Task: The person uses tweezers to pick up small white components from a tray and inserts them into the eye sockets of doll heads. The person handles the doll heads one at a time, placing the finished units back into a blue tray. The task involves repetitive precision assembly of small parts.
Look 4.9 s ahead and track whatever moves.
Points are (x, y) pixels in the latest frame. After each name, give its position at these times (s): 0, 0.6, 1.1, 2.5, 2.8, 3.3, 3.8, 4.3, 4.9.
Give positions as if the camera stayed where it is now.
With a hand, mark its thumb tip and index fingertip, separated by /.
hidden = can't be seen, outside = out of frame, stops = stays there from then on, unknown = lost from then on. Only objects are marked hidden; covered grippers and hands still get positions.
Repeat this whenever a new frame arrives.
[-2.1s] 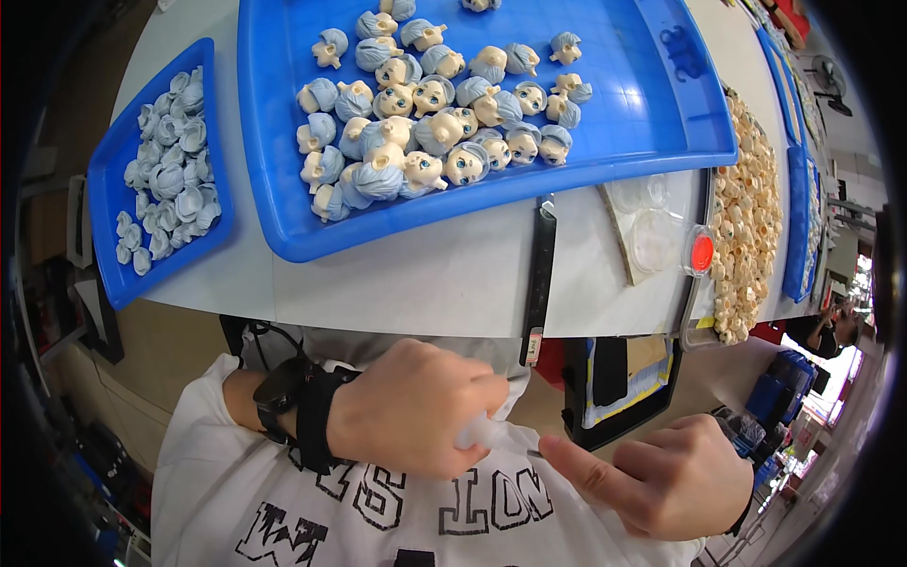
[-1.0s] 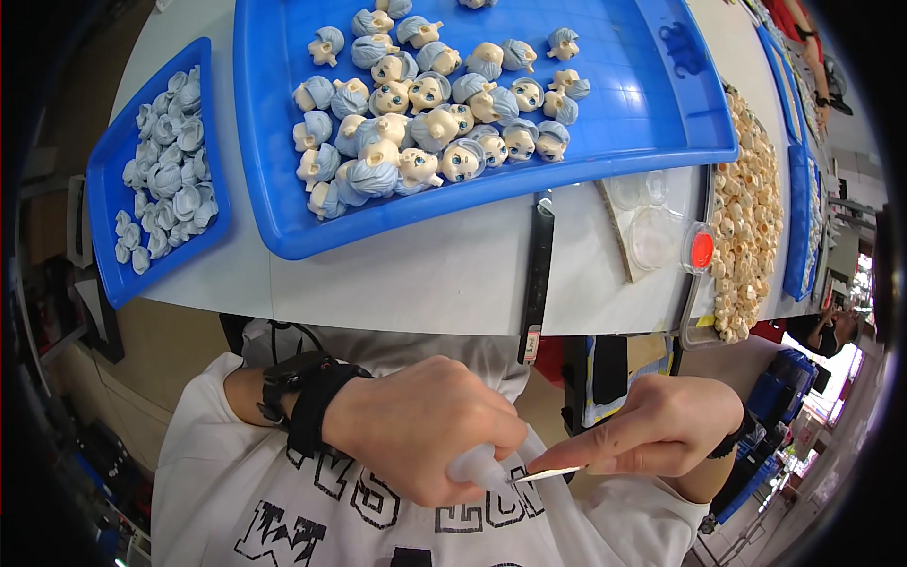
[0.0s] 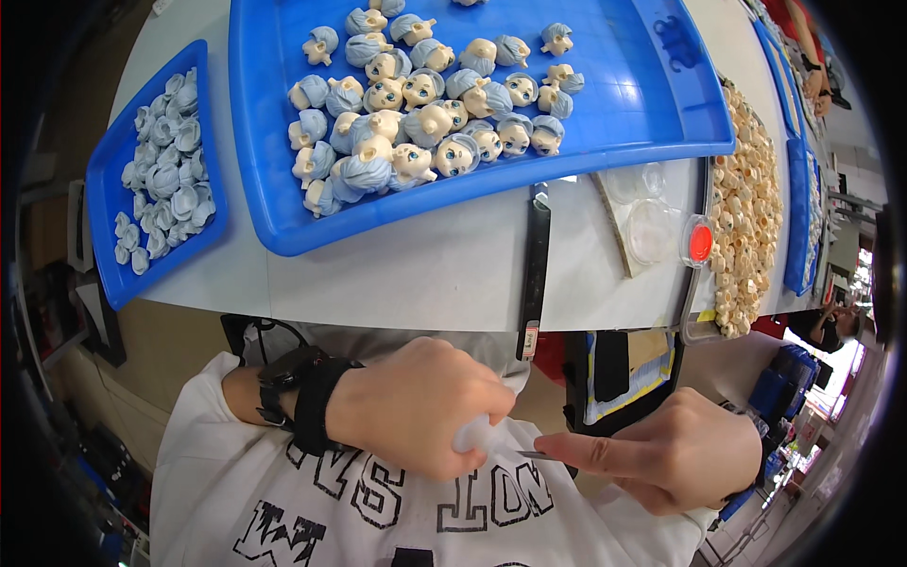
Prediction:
small translucent glue bottle: (478, 437) (474, 451) (477, 452) (482, 418) (467, 414) (454, 456) (455, 452) (463, 448) (469, 451)
metal tweezers: (539, 455) (552, 458) (552, 457) (556, 433) (568, 440) (539, 465) (539, 454) (555, 466) (555, 470)
left hand: (470, 447)/(473, 427) (465, 471)/(474, 449) (478, 474)/(479, 453) (488, 432)/(476, 417) (474, 438)/(466, 419) (452, 482)/(453, 460) (470, 480)/(453, 460) (474, 475)/(458, 457) (478, 478)/(464, 457)
right hand: (629, 463)/(552, 447) (598, 454)/(535, 449) (597, 455)/(536, 450) (631, 447)/(581, 410) (628, 416)/(597, 401) (595, 444)/(554, 431) (585, 440)/(548, 425) (620, 433)/(579, 423) (615, 438)/(580, 427)

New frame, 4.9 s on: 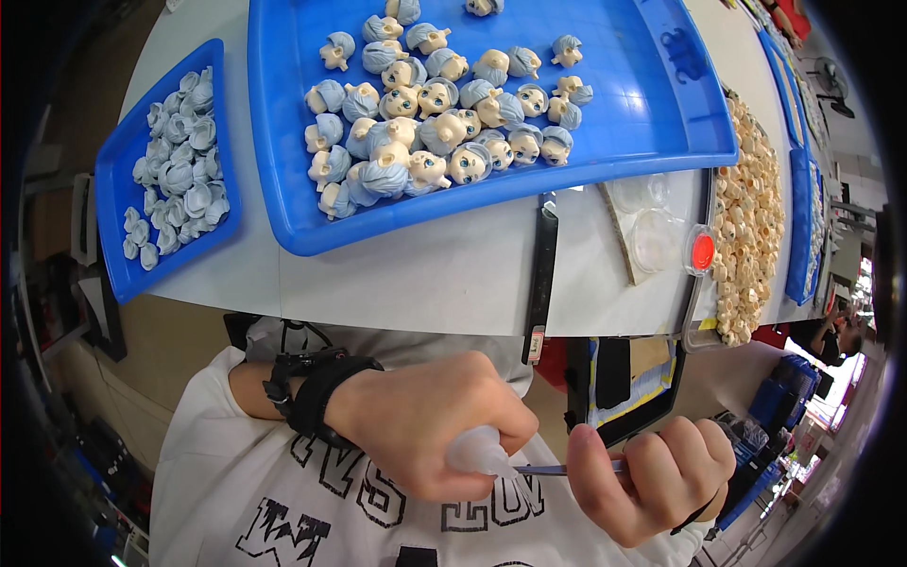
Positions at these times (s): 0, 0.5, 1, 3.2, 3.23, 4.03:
small translucent glue bottle: (475, 452) (479, 454) (473, 465) (487, 450) (487, 451) (500, 440)
metal tweezers: (558, 471) (548, 468) (564, 481) (562, 464) (564, 465) (570, 456)
left hand: (482, 479)/(470, 457) (494, 482)/(474, 460) (467, 493)/(465, 475) (505, 480)/(480, 461) (505, 482)/(479, 462) (512, 469)/(491, 448)
right hand: (617, 440)/(584, 429) (592, 447)/(570, 429) (628, 446)/(595, 440) (597, 436)/(580, 416) (600, 435)/(582, 416) (610, 432)/(594, 404)

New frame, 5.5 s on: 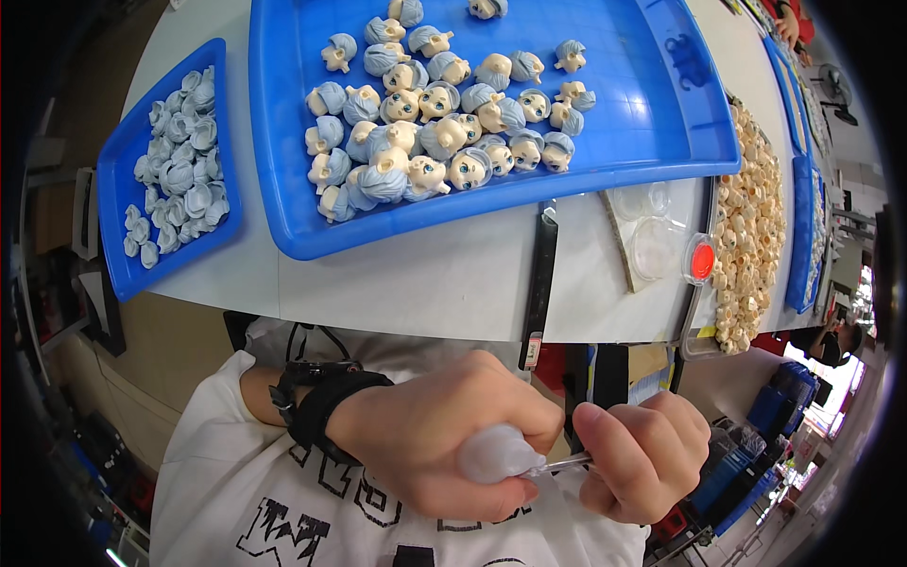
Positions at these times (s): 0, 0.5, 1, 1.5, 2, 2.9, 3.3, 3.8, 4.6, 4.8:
small translucent glue bottle: (495, 454) (500, 444) (494, 446) (493, 445) (493, 442) (498, 453) (499, 448) (502, 448) (502, 437) (499, 437)
metal tweezers: (572, 462) (576, 450) (575, 435) (572, 433) (569, 433) (569, 430) (583, 448) (583, 442) (568, 435) (572, 430)
left hand: (525, 494)/(494, 466) (534, 491)/(496, 459) (522, 505)/(520, 478) (530, 506)/(503, 484) (519, 506)/(513, 479) (529, 511)/(502, 490) (524, 508)/(517, 477) (520, 506)/(578, 462) (530, 498)/(503, 476) (528, 500)/(500, 475)
right hand: (590, 452)/(587, 405) (598, 443)/(595, 391) (586, 421)/(596, 378) (585, 419)/(591, 382) (584, 422)/(586, 379) (605, 429)/(613, 372) (605, 432)/(616, 380) (605, 426)/(623, 374) (596, 419)/(590, 372) (596, 416)/(599, 365)

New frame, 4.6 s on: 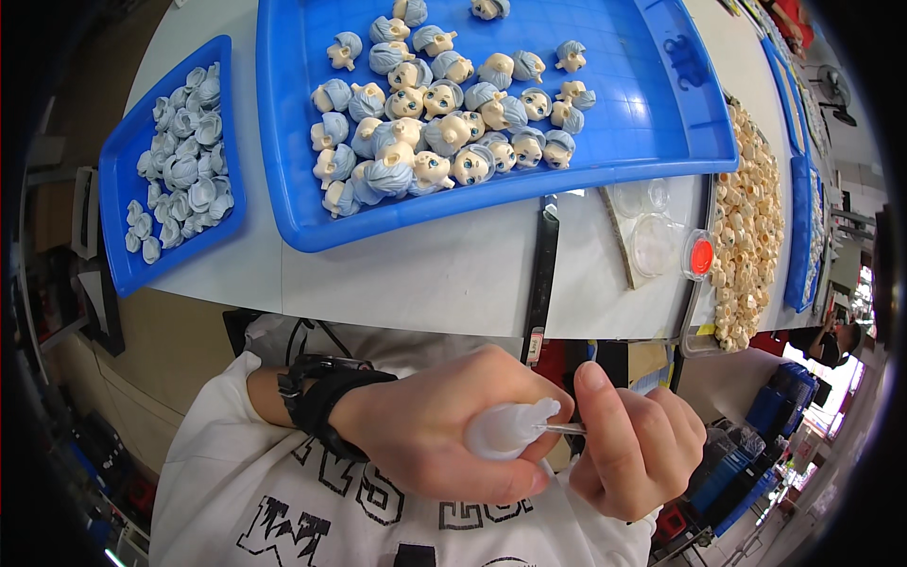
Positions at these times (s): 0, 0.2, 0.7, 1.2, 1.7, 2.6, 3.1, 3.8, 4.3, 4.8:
small translucent glue bottle: (506, 430) (503, 430) (502, 422) (499, 419) (502, 432) (499, 421) (496, 425) (506, 446) (395, 500) (310, 484)
metal tweezers: (571, 428) (576, 423) (566, 421) (568, 413) (574, 428) (557, 417) (546, 424) (618, 351) (430, 314) (436, 334)
left hand: (535, 490)/(507, 469) (533, 493)/(504, 468) (531, 483)/(518, 459) (528, 480)/(516, 461) (532, 488)/(517, 458) (529, 484)/(576, 433) (521, 482)/(546, 444) (529, 484)/(521, 440) (418, 524)/(419, 507) (346, 510)/(357, 504)
right hand: (599, 413)/(593, 363) (599, 409)/(602, 357) (598, 412)/(584, 358) (594, 411)/(592, 349) (603, 411)/(604, 362) (586, 394)/(587, 347) (577, 416)/(553, 367) (620, 367)/(628, 358) (436, 344)/(472, 272) (442, 363)/(488, 303)

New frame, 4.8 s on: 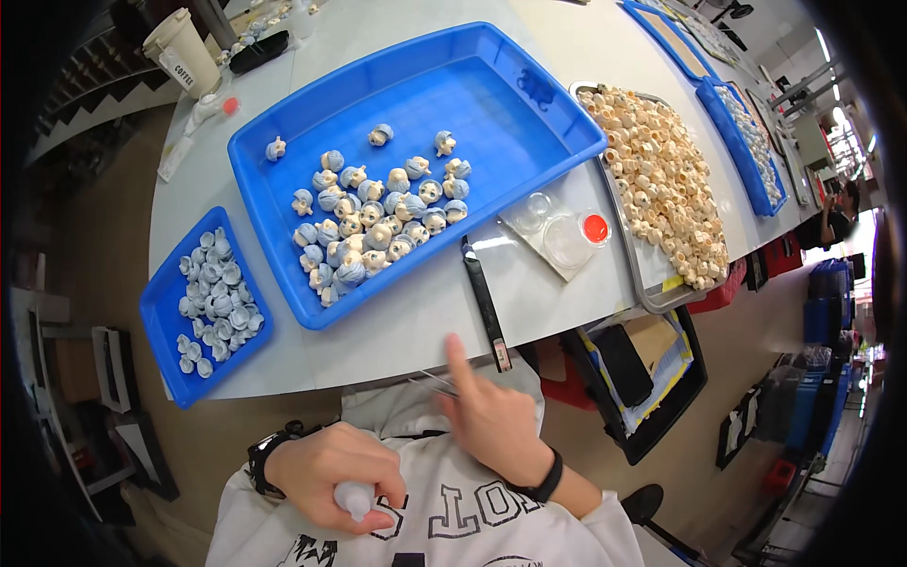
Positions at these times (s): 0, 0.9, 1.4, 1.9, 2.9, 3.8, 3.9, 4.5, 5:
small translucent glue bottle: (354, 498) (390, 470) (428, 418) (489, 344) (541, 359) (478, 380) (458, 383) (463, 367) (499, 349)
metal tweezers: (439, 383) (513, 338) (581, 349) (607, 264) (606, 256) stops
black utility knife: (486, 305) (486, 305) (486, 305) (486, 305) (486, 305) (486, 305) (488, 305) (557, 342) (571, 371)
left hand: (389, 516)/(394, 506) (424, 499)/(432, 482) (463, 456)/(472, 412) (508, 378)/(505, 330) (565, 386)/(557, 324) (497, 415)/(503, 361) (485, 424)/(491, 367) (502, 394)/(485, 353) (544, 372)/(514, 339)
right hand: (448, 401)/(461, 341) (504, 342)/(520, 297) (574, 357)/(586, 323) (613, 303)/(627, 275) (507, 395)/(541, 332) (521, 340)/(498, 307) (511, 337)/(482, 313) (561, 363)/(563, 334) (557, 387)/(563, 327)

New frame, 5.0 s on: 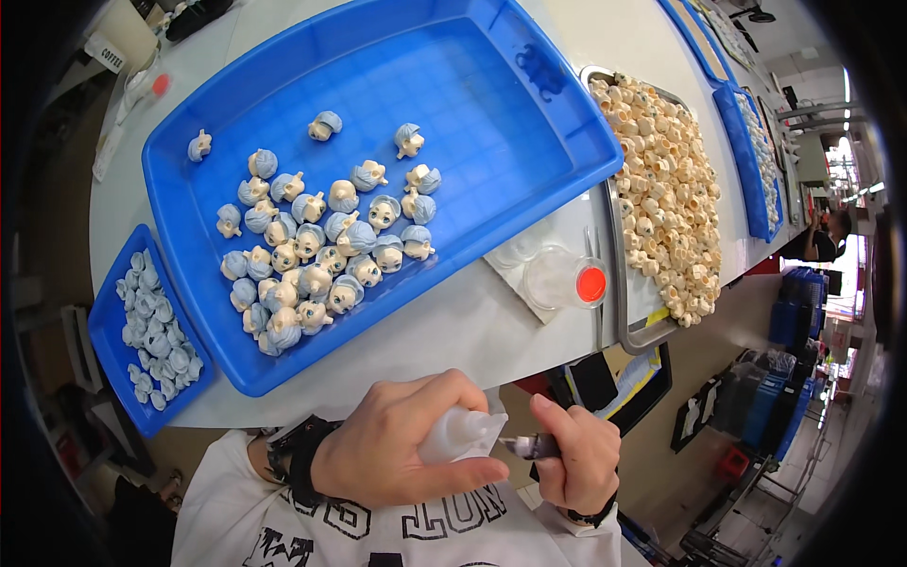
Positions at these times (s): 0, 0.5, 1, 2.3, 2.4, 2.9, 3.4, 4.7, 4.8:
small translucent glue bottle: (459, 435) (462, 430) (465, 424) (472, 437) (473, 436) (428, 449) (444, 429) (443, 411) (442, 414)
black utility knife: (536, 447) (540, 437) (541, 435) (546, 458) (548, 460) (538, 478) (519, 461) (521, 441) (519, 448)
left hand: (506, 472)/(477, 418) (498, 450)/(473, 420) (505, 441)/(469, 415) (512, 461)/(472, 426) (511, 461)/(470, 423) (479, 477)/(443, 437) (482, 455)/(451, 417) (486, 430)/(460, 396) (486, 444)/(458, 405)
right hand: (519, 451)/(534, 398) (538, 451)/(562, 393) (547, 451)/(559, 402) (555, 484)/(524, 438) (556, 487)/(520, 436) (528, 498)/(476, 473) (517, 478)/(485, 438) (521, 459)/(490, 415) (522, 464)/(486, 431)

